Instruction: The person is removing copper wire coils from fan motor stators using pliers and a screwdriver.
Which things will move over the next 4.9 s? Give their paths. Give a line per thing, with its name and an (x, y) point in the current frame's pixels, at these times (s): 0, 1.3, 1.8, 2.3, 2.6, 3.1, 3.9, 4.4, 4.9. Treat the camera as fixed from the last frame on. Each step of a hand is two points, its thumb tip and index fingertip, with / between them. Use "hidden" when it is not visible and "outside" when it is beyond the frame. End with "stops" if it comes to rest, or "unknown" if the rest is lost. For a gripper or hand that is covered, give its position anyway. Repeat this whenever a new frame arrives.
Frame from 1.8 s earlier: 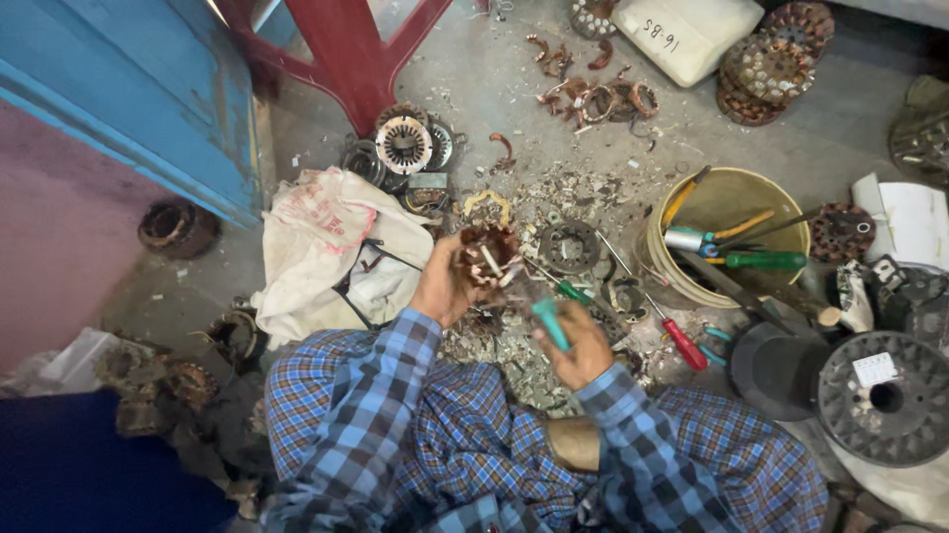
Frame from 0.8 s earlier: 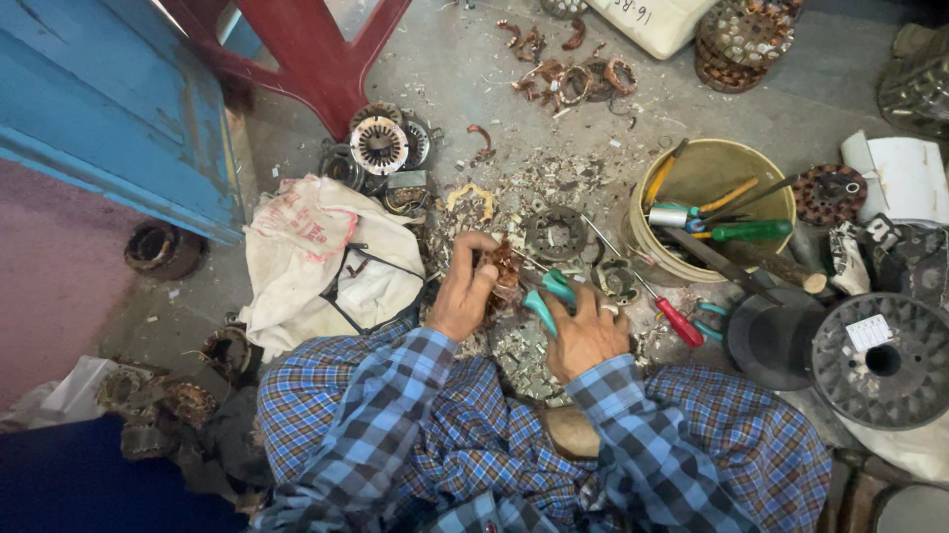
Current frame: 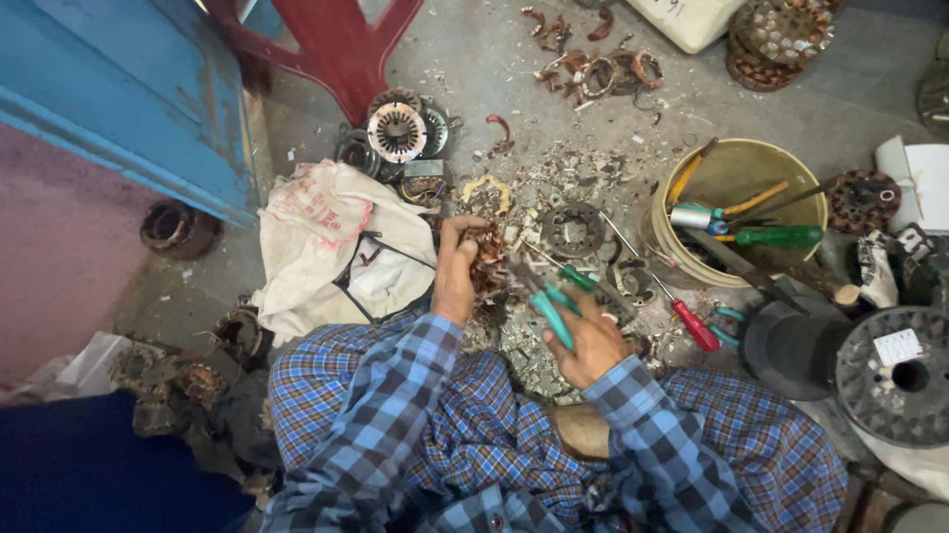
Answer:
teal-handled pliers: (544, 299) (542, 324) (561, 299) (537, 321) (532, 327) (542, 324) (524, 331) (532, 314) (534, 317)
round copper winding with white insulation: (485, 255) (516, 292) (457, 253) (504, 286) (501, 284) (515, 295) (491, 276) (446, 247) (506, 277)
left hand: (468, 247)/(481, 228) (516, 283)/(528, 269) (428, 235)/(456, 221) (502, 277)/(521, 261) (491, 263)/(519, 258) (514, 284)/(533, 270) (480, 254)/(508, 247) (416, 228)/(436, 214) (498, 268)/(513, 255)
right hand: (548, 334)/(550, 300) (559, 338)/(555, 322) (550, 330)/(547, 300) (567, 350)/(539, 315) (529, 356)/(537, 342) (569, 358)/(555, 328) (515, 359)/(531, 353) (527, 341)/(527, 317) (537, 344)/(546, 323)

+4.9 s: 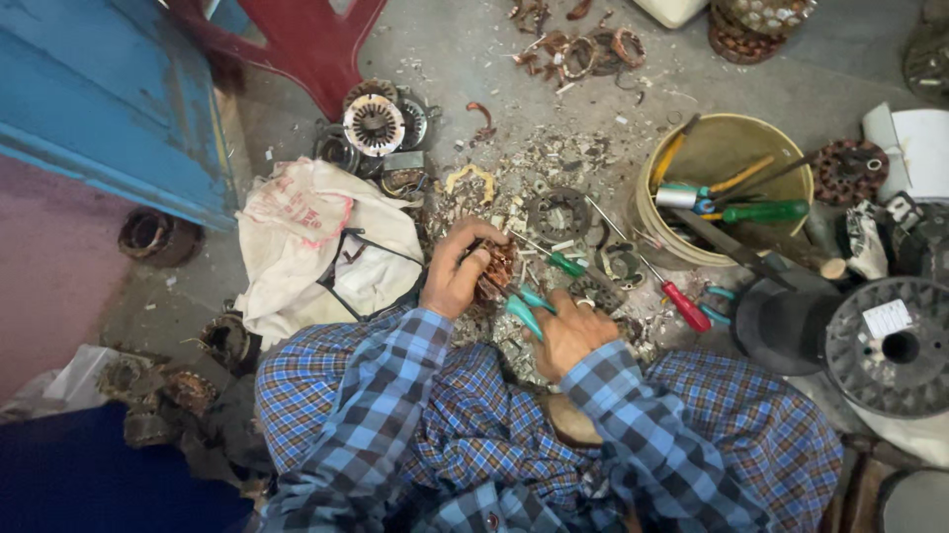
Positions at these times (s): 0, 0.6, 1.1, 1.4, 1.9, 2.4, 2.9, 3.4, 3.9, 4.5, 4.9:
teal-handled pliers: (522, 305) (533, 301) (539, 284) (537, 285) (594, 283) (540, 299) (578, 314) (571, 307) (568, 330) (574, 318) (577, 312)
round copper winding with white insulation: (491, 266) (456, 248) (482, 265) (493, 271) (493, 266) (503, 263) (506, 270) (513, 281) (493, 269) (474, 274) (500, 274)
left hand: (482, 258)/(497, 244) (429, 227)/(453, 214) (470, 223)/(473, 222) (491, 229)/(479, 231) (481, 223)/(500, 232) (483, 221)/(500, 227) (488, 228)/(498, 225) (505, 246)/(506, 244) (466, 221)/(498, 230) (454, 232)/(487, 239) (498, 249)/(509, 245)
right hand: (526, 333)/(534, 310) (532, 332)/(531, 309) (563, 310)/(545, 284) (554, 311)/(553, 282) (563, 311)/(572, 272) (518, 320)/(522, 292) (603, 361)/(589, 318) (602, 363)/(590, 322) (557, 364)/(550, 348) (571, 361)/(577, 330) (574, 354)/(586, 318)

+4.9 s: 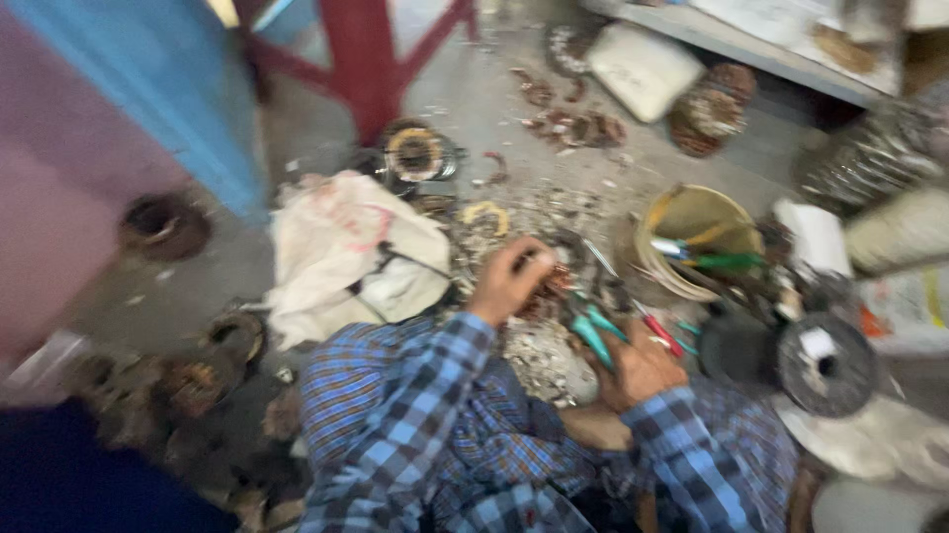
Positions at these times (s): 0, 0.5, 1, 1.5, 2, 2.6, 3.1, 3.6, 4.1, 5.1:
teal-handled pliers: (590, 326) (568, 362) (555, 366) stops
round copper winding with white insulation: (544, 281) (487, 259) (553, 320) (513, 315) (363, 229) hidden hidden hidden hidden hidden
white cloth sack with pink print: (356, 255) (356, 255) (356, 255) (370, 250) (344, 245) (344, 250) (327, 255) stops
bunch of copper coil scraps with a ring: (566, 129) (566, 129) (566, 129) (566, 129) (566, 129) (566, 129) (566, 129) (566, 129) (568, 128) (554, 159)
left hand: (549, 259)/(550, 260) (458, 228)/(494, 233) (548, 274)/(544, 265) (312, 254)/(317, 212) (259, 198)/(258, 192) (271, 199)/(249, 185) (487, 265)/(482, 256) (494, 237)/(489, 224) (493, 230)/(486, 212) (496, 228)/(489, 208)
right hand: (589, 359)/(598, 330) (557, 374)/(568, 366) (530, 347)/(562, 285) (532, 297)/(507, 293) (354, 246)/(381, 207) (394, 325)/(365, 303) (508, 232)/(505, 221) (499, 179)/(510, 176) (569, 124)/(577, 117) (539, 163)/(548, 153)

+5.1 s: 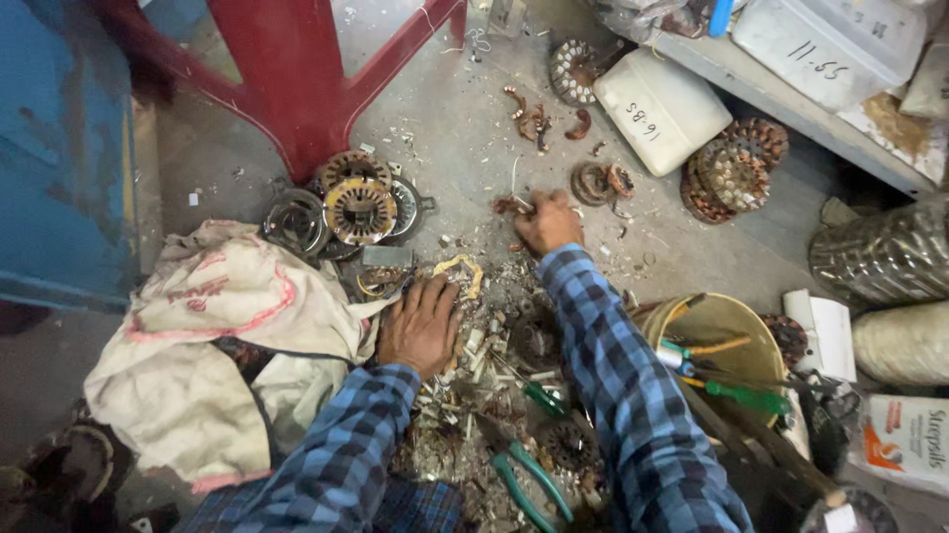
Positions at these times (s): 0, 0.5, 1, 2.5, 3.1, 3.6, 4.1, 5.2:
white cloth sack with pink print: (225, 355) (225, 355) (263, 349) (245, 342) (205, 303) (205, 303) (205, 303) (260, 335)
bunch of copper coil scraps with a ring: (537, 219) (595, 369) (407, 434) hidden hidden hidden hidden hidden
small cluster of copper wire scraps: (528, 118) (528, 118) (528, 118) (528, 118) (528, 118) (515, 111) (509, 170) (521, 230)
dark curved copper wire piece: (580, 124) (580, 124) (580, 124) (580, 124) (580, 124) (580, 124) (518, 139) hidden
left hand: (457, 316)/(451, 286) (463, 344)/(453, 315) (201, 368)/(119, 333) (285, 323)/(240, 259) (417, 274)/(420, 223) (412, 267)/(419, 225) (413, 265)/(417, 229) (241, 374)/(127, 287)
right hand: (517, 218)/(530, 205) (632, 328)/(597, 318) (439, 370)/(402, 370) (525, 228)/(536, 222) (478, 210)/(477, 198) (493, 141)/(501, 106) (531, 117)/(537, 105) (517, 233)/(514, 208)

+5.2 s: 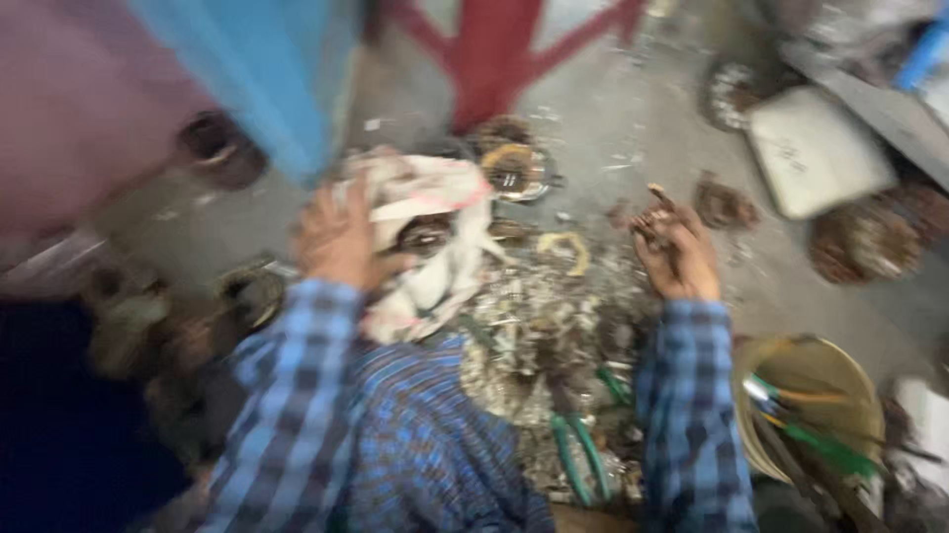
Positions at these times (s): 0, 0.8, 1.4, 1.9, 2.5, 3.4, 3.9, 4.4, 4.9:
white cloth sack with pink print: (415, 241) (376, 237) (403, 234) (391, 237) (401, 244) (395, 235) (406, 232) (385, 250) (409, 239)
small rusty stator ring: (718, 204) (718, 204) (718, 204) (718, 204) (737, 207) (650, 223) (650, 223) (650, 223) (642, 224)
small copper coil ring: (744, 213) (744, 213) (744, 213) (744, 213) (745, 204) (745, 191) (701, 167) hidden hidden
left hand: (407, 261)/(356, 167) (310, 184)/(296, 168) (350, 177)/(329, 176) (348, 179)/(330, 185) (370, 205)/(344, 174) (367, 221)/(352, 171) (362, 180)/(346, 143) (356, 174)/(317, 152) (361, 199)/(352, 132)
right hand: (657, 224)/(662, 202) (364, 208)/(378, 195) (602, 208)/(614, 193) (413, 249)/(408, 226) (719, 191)/(760, 179) (737, 188)/(743, 177) (679, 164)/(695, 156) (407, 238)/(405, 213) (615, 231)/(630, 211)

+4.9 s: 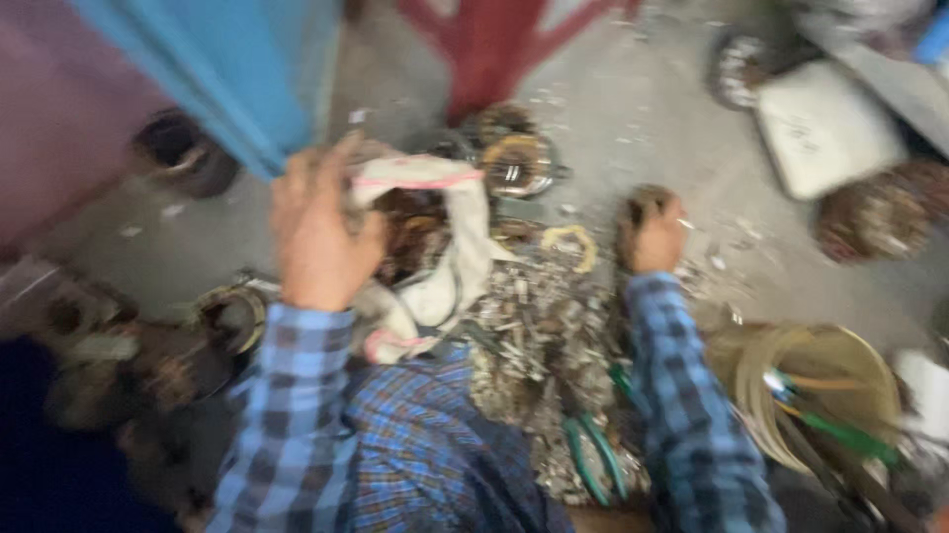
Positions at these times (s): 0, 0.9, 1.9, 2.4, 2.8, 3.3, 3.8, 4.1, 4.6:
teal-handled pliers: (587, 441) (587, 441) (594, 436) (576, 397) (613, 417) (600, 408) (605, 405) (609, 406) (581, 437)
white cloth sack with pink print: (418, 252) (410, 274) stops
small rusty stator ring: (648, 212) (583, 412) (584, 395) (579, 381) (569, 361) (563, 361) (560, 369) (566, 382) (562, 377)
left hand: (366, 215)/(351, 142) (595, 407)/(615, 389) (594, 390)/(631, 371) (574, 356)/(631, 356) (554, 332)/(571, 342) (553, 325)/(568, 341) (567, 334)/(571, 343) (574, 350)/(579, 365) (566, 352)/(583, 358)
right hand: (622, 222)/(638, 200) (618, 478)/(623, 458) (597, 473)/(605, 477) (583, 463)/(606, 443) (603, 480)/(614, 456) (600, 479)/(613, 436) (607, 483)/(615, 438) (628, 486)/(628, 441) (573, 509)/(553, 496)

